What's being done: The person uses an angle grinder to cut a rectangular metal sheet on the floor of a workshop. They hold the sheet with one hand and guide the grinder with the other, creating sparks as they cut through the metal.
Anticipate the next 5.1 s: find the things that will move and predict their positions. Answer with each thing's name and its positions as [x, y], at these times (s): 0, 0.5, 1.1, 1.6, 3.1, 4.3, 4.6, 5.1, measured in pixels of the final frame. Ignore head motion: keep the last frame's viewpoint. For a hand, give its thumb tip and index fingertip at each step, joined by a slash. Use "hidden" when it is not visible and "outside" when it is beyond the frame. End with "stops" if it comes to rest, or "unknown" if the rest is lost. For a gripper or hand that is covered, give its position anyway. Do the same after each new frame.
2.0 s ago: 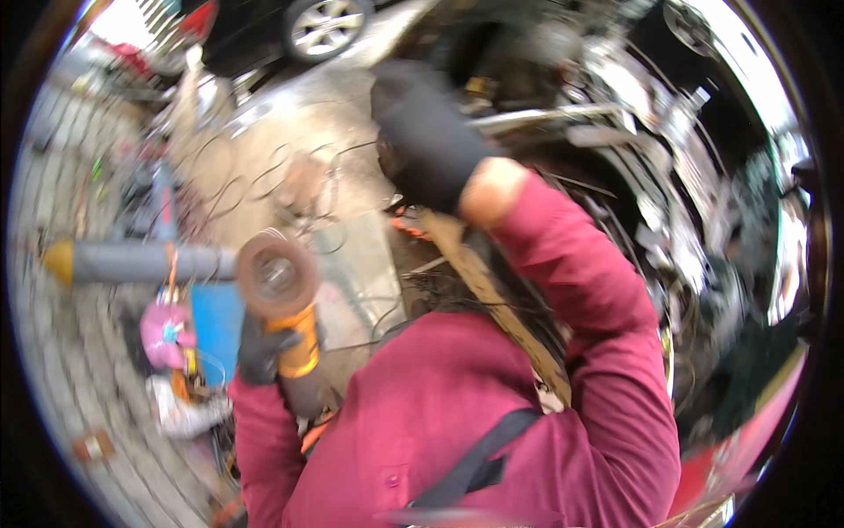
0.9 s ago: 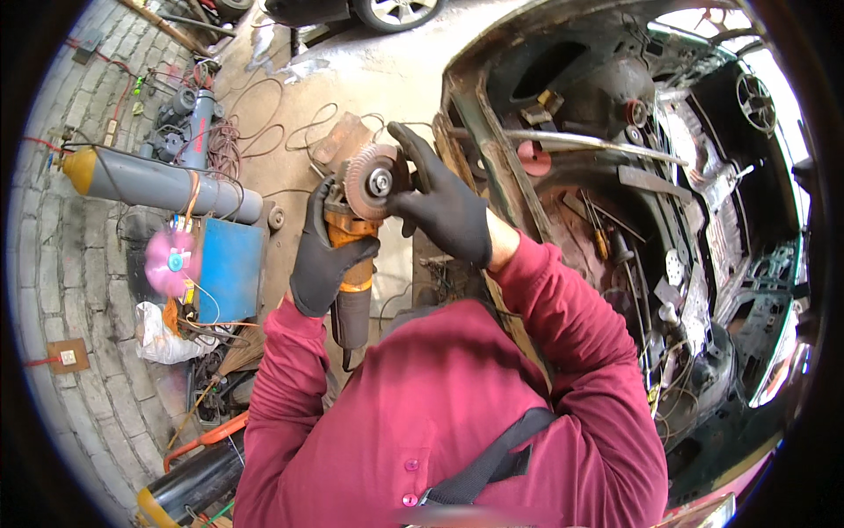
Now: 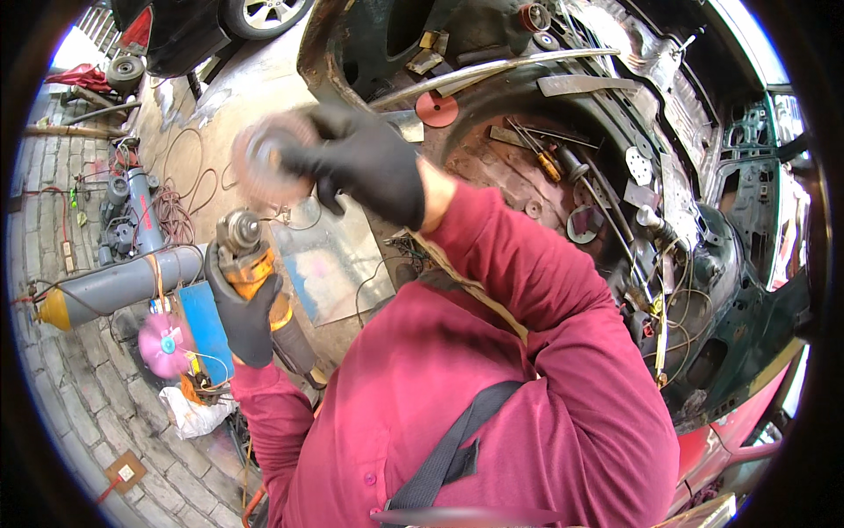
orange angle grinder: [268, 298] [283, 347] [290, 355] [286, 338] [270, 353] [263, 362] stops
brown flap disc: [276, 157] [434, 132] [393, 115] hidden hidden hidden hidden hidden
red cutting disc: [437, 107] [437, 107] [433, 109] [489, 112] [193, 343] [177, 373] stops
left hand: [273, 283]/[221, 244] [280, 330]/[240, 303] [288, 338]/[248, 312] [287, 322]/[245, 296] [261, 339]/[238, 293] [260, 349]/[227, 299] stops
right hand: [282, 156]/[277, 148] [425, 134]/[429, 119] [443, 116]/[461, 126] [507, 129]/[514, 120] [387, 275]/[384, 270] [219, 333]/[208, 323] [224, 333]/[214, 320] [218, 339]/[210, 325]

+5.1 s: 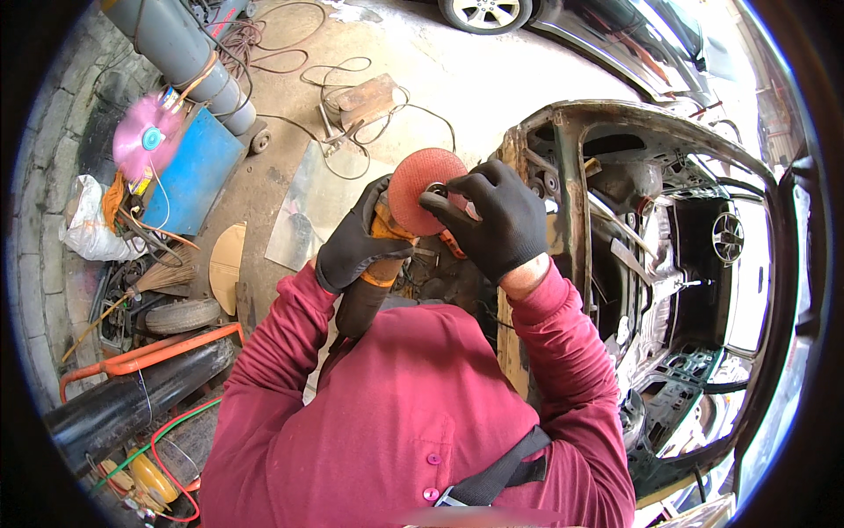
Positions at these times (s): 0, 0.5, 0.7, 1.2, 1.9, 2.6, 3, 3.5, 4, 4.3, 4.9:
orange angle grinder: [382, 264] [380, 267] [381, 266] [380, 271] [391, 293] [221, 364] [65, 396] [174, 317] [227, 303] [226, 307] [278, 236]
red cutting disc: [430, 191] [428, 194] [432, 194] [429, 199] [428, 263] hidden hidden [163, 261] [228, 254] [228, 257] [274, 205]
metal lock nut: [437, 193] [434, 195] [436, 198] [432, 202] hidden hidden hidden [162, 261] [229, 254] [228, 256] [274, 204]
left hand: [414, 250]/[404, 179] [413, 253]/[404, 179] [414, 256]/[406, 181] [412, 259]/[404, 183] [430, 297]/[425, 222] [282, 345]/[245, 266] [78, 384]/[48, 327] [170, 302]/[165, 280] [228, 288]/[225, 276] [227, 290]/[229, 280] [277, 227]/[275, 223]
right hand: [437, 205]/[450, 187] [469, 211]/[456, 197] [478, 213]/[465, 205] [467, 223]/[454, 201] [407, 273]/[443, 195] [363, 420]/[361, 340] [430, 356]/[430, 350] [356, 387]/[359, 383] [304, 370]/[310, 368] [302, 382]/[305, 379] [390, 248]/[390, 248]

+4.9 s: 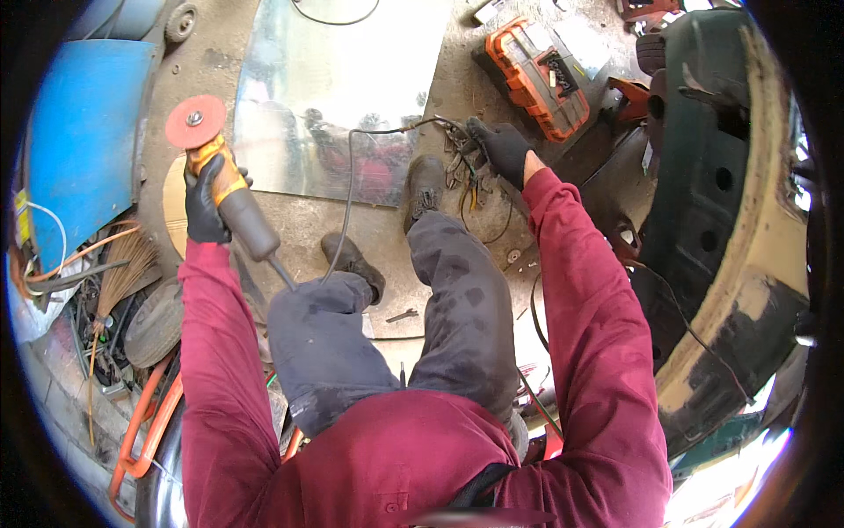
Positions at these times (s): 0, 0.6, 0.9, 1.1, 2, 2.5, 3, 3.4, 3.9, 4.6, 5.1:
orange angle grinder: [224, 181] [295, 148] [300, 152] [297, 148] [295, 130] [295, 130] [295, 130] [295, 130] [301, 139] [297, 131] [340, 114]
red cutting disc: [195, 121] [292, 103] [285, 114] [276, 115] [283, 101] [283, 101] [283, 101] [283, 101] [286, 112] [261, 117] [290, 95]
metal lock nut: [194, 119] [266, 113] [286, 112] [277, 114] [283, 99] [283, 99] [283, 99] [283, 99] [273, 106] [259, 116] [288, 94]
left hand: [219, 160]/[215, 149] [292, 124]/[260, 122] [293, 135]/[258, 141] [285, 137]/[250, 146] [370, 125]/[351, 96] [351, 126]/[335, 106] [351, 120]/[339, 105] [349, 117]/[341, 103] [314, 133]/[288, 139] [299, 128]/[309, 124] [367, 122]/[372, 108]
right hand: [469, 144]/[463, 140] [464, 188]/[474, 190] [467, 190]/[477, 188] [476, 195]/[485, 192] [519, 19]/[523, 19] [501, 31]/[503, 31] [507, 35]/[503, 31] [460, 11]/outside [404, 117]/[410, 105] [424, 149]/[423, 144] [522, 212]/[516, 205]

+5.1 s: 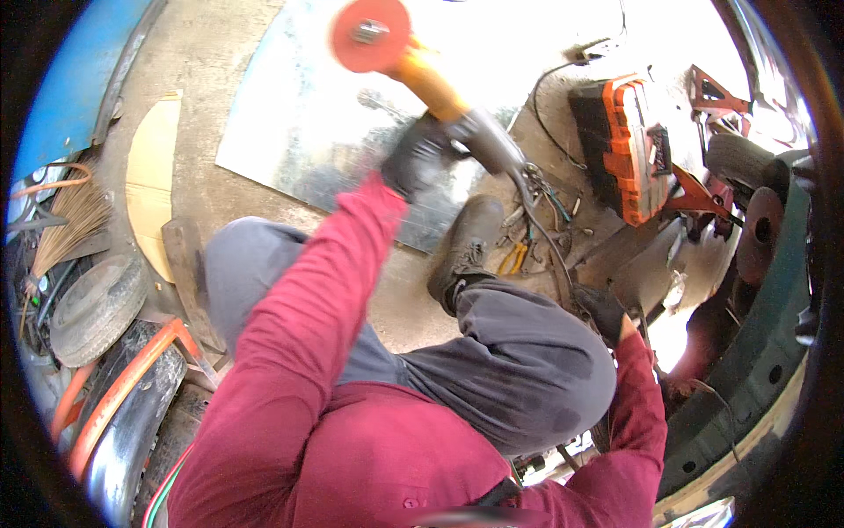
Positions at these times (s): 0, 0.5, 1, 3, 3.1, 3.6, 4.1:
orange angle grinder: [442, 99] [553, 172] [541, 93] [545, 47] [567, 36] [605, 89] hidden
red cutting disc: [371, 33] [544, 93] [521, 20] outside outside [572, 26] hidden
metal lock nut: [369, 30] [549, 91] [521, 20] hidden hidden hidden hidden
rectangular shiny metal sheet: [376, 108] [376, 108] [389, 86] [337, 38] stops
left hand: [466, 129]/[473, 111] [559, 227]/[550, 175] [374, 210]/[370, 215] unknown
right hand: [583, 300]/[575, 289] [561, 177]/[544, 175] [546, 87]/[536, 108] [554, 37]/[548, 51] [535, 35]/[534, 44] [594, 96]/[595, 95] [636, 168]/[638, 164]

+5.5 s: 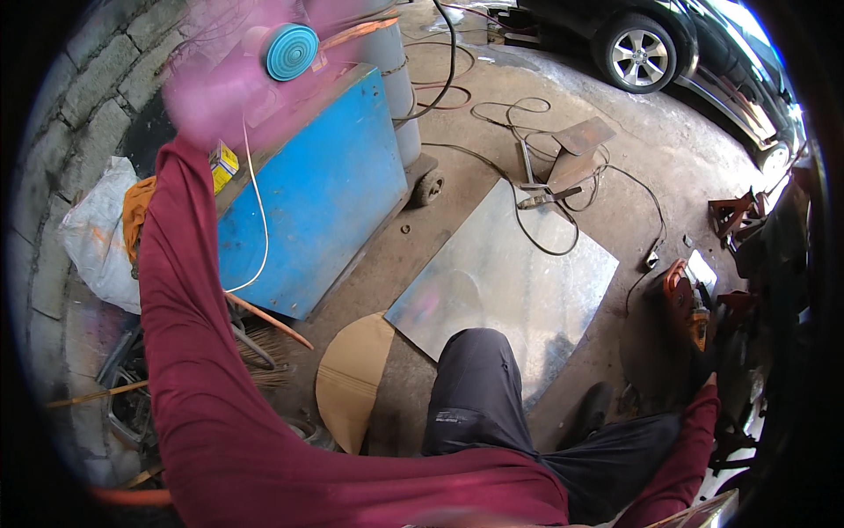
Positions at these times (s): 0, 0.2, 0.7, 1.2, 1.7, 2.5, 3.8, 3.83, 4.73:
orange angle grinder: [699, 331] [702, 336] [694, 325] [675, 302] [689, 312] [649, 285] [635, 312] [632, 313] [629, 320]
red cutting disc: [682, 292] [676, 288] [663, 281] [650, 273] [667, 286] [624, 265] [604, 304] stops
metal lock nut: hidden hidden hidden hidden hidden [622, 266] [603, 306] stops
rectangular shiny metal sheet: [508, 284] [508, 284] [508, 284] [508, 284] [508, 284] [508, 284] [505, 316] [504, 316] [518, 333]
left hand: [249, 89]/[249, 74] [244, 95]/[245, 80] [103, 177]/[97, 164] [145, 236]/[131, 251] [154, 254]/[134, 269] [390, 335]/[392, 319] [471, 386]/[455, 403] [467, 387]/[454, 404] [494, 385]/[495, 394]
right hand: [690, 339]/[693, 336] [689, 337]/[691, 334] [676, 320]/[679, 318] [681, 311]/[683, 308] [686, 326]/[688, 319] [647, 290]/[644, 288] [634, 320]/[633, 312] [629, 323]/[628, 315] [635, 303]/[629, 320]

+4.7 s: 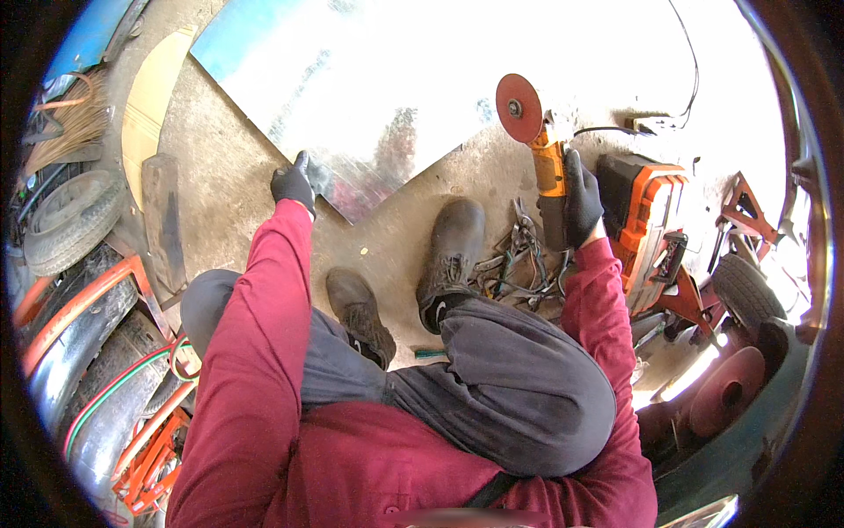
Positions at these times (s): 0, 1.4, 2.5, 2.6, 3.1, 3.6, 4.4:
orange angle grinder: [549, 169] [559, 144] [556, 149] [553, 153] [518, 169] [537, 181] [544, 200]
red cutting disc: [518, 108] [552, 76] [543, 75] [538, 79] [478, 108] [486, 132] [495, 164]
metal lock nut: [514, 108] [551, 74] [540, 72] [535, 76] [474, 108] [482, 132] [491, 165]
rectangular shiny metal sheet: [369, 82] [336, 72] [336, 72] [336, 72] [355, 59] [358, 73] [363, 82]
left hand: [299, 148]/[300, 162] [456, 459]/[478, 439] [331, 216]/[412, 193] [312, 105]/[330, 91] [281, 130]/[289, 146] [319, 163]/[332, 165] [323, 187]/[331, 202]
right hand: [575, 152]/[549, 168] [586, 138]/[553, 149] [577, 139]/[551, 154] [577, 143]/[550, 156] [522, 156]/[515, 160] [525, 188]/[533, 173] [533, 214]/[542, 194]

